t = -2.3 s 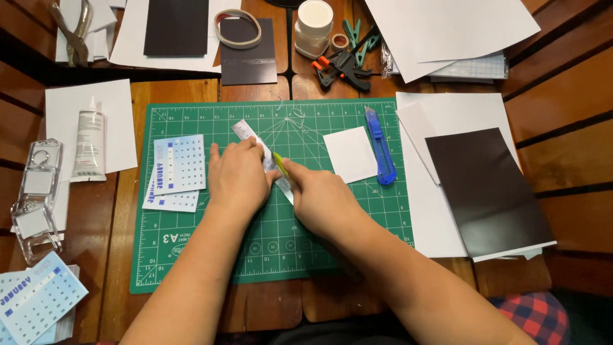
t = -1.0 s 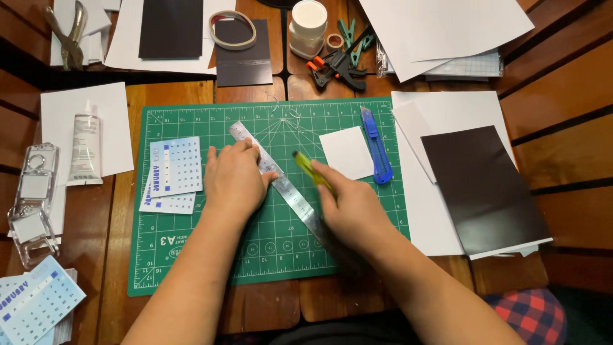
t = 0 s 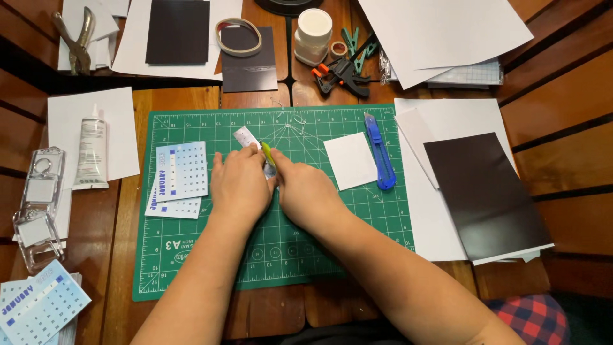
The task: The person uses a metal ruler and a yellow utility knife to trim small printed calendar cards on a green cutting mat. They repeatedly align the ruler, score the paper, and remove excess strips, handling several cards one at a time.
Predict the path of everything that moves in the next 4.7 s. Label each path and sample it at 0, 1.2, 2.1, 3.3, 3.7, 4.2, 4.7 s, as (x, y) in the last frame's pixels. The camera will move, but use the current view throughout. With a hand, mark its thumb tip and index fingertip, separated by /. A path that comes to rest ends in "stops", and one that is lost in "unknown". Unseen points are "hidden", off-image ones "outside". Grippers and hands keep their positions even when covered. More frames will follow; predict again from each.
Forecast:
yellow utility knife: (268, 155) (292, 180) (327, 189) (351, 139) (320, 208) (368, 195) (388, 193)
metal ruler: (272, 179) (272, 179) (272, 179) (272, 179) (293, 198) (322, 183) (344, 176)
left hand: (273, 181)/(262, 156) (278, 180)/(262, 158) (278, 180)/(263, 164) (279, 183)/(261, 156) (276, 195)/(254, 157) (273, 195)/(250, 145) (269, 176)/(280, 169)
right hand: (281, 175)/(274, 152) (309, 201)/(295, 180) (337, 209)/(322, 183) (337, 160)/(351, 138) (320, 250)/(336, 226) (350, 228)/(354, 211) (359, 222)/(367, 210)

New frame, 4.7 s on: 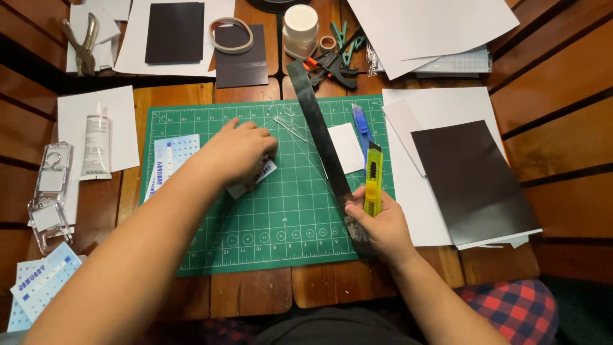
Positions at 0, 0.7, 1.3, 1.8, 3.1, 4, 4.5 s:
yellow utility knife: (373, 179) (368, 181) (365, 182) (372, 175) (369, 165) (364, 194) (367, 191)
metal ruler: (332, 165) (330, 170) (328, 171) (339, 171) (311, 166) (331, 167) (335, 171)
small blue calendar card: (251, 176) (250, 178) (248, 179) (238, 184) (288, 221) (251, 165) (248, 165)
left hand: (258, 164)/(270, 158) (254, 174)/(269, 160) (253, 183)/(273, 159) (252, 187)/(249, 170) (254, 223)/(258, 211) (258, 176)/(248, 152) (259, 182)/(255, 158)
right hand: (345, 207)/(353, 196) (343, 207)/(352, 196) (342, 210)/(349, 199) (347, 201)/(357, 190) (317, 210)/(326, 196) (353, 222)/(370, 214) (360, 218)/(372, 210)

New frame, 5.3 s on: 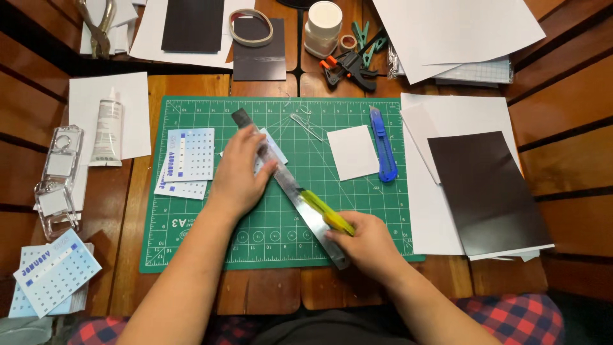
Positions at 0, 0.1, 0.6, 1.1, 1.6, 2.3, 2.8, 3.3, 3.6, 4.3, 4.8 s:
yellow utility knife: (327, 213) (328, 213) (332, 223) (333, 224) (332, 226) (333, 224) (333, 223) (334, 223) (334, 223) (334, 223) (341, 219)
metal ruler: (290, 188) (294, 186) (314, 174) (318, 169) (317, 170) (318, 168) (319, 169) (321, 169) (321, 170) (321, 170) (307, 175)
small blue calendar card: (259, 153) (258, 153) (260, 159) (260, 160) (261, 160) (261, 160) (261, 159) (261, 160) (262, 160) (262, 160) (225, 154)
right hand: (326, 234)/(325, 219) (326, 234)/(326, 219) (334, 241)/(329, 225) (335, 243)/(328, 225) (335, 243)/(330, 227) (336, 241)/(329, 223) (336, 240)/(328, 223) (336, 240)/(328, 222) (336, 240)/(329, 223) (336, 240)/(328, 223) (340, 236)/(338, 220)

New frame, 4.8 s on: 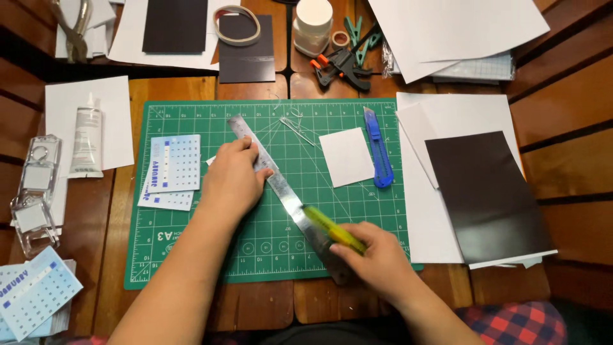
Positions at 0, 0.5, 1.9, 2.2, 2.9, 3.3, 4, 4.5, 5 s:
yellow utility knife: (334, 229) (293, 159) (254, 145) (253, 147) (258, 152) (268, 163) (280, 181) (286, 186) (271, 149)
metal ruler: (288, 198) (215, 192) stops
left hand: (270, 171)/(255, 150) (267, 169)/(257, 148) (264, 164)/(256, 150) (262, 160)/(252, 145) (261, 165)/(253, 155) stops
right hand: (333, 248)/(331, 229) (300, 181)/(298, 155) (264, 162)/(259, 139) (263, 165)/(260, 142) (268, 172)/(264, 149) (280, 184)/(271, 158) (294, 202)/(283, 178) (299, 205)/(288, 182) (278, 169)/(273, 143)

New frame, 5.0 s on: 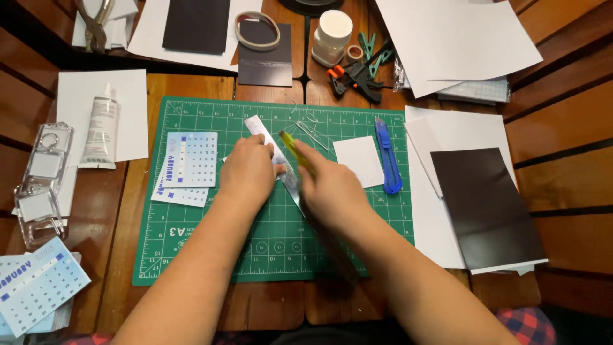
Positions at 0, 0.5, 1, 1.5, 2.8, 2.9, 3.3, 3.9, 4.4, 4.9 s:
yellow utility knife: (296, 150) (276, 145) (274, 144) (279, 152) (318, 185) (323, 179) (318, 182) (286, 147) (276, 145) (274, 145)
right hand: (303, 170)/(297, 144) (286, 164)/(281, 140) (284, 161)/(278, 139) (292, 170)/(283, 149) (327, 203)/(315, 177) (327, 199)/(320, 168) (313, 230)/(319, 172) (296, 169)/(289, 140) (287, 167)/(280, 141) (284, 166)/(279, 140)

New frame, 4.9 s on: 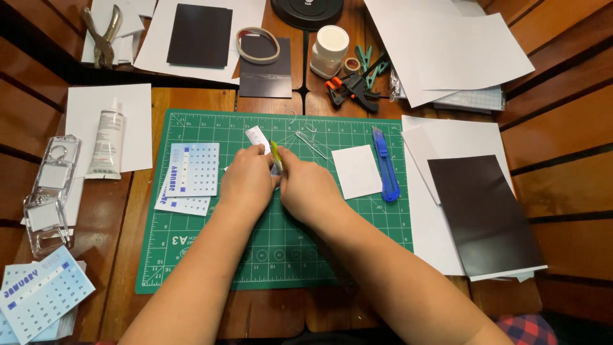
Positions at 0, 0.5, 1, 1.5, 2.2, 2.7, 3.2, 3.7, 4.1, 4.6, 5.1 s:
yellow utility knife: (276, 155) (274, 155) (281, 164) (291, 179) (304, 195) (313, 179) (279, 155) (278, 152) (276, 154) (277, 156) (291, 176)
right hand: (285, 175)/(281, 150) (285, 174)/(278, 152) (292, 184)/(285, 161) (303, 198)/(294, 174) (316, 215)/(306, 192) (319, 194)/(309, 167) (288, 172)/(285, 150) (287, 170)/(283, 150) (284, 171)/(282, 150) (286, 172)/(280, 152) (303, 195)/(294, 172)

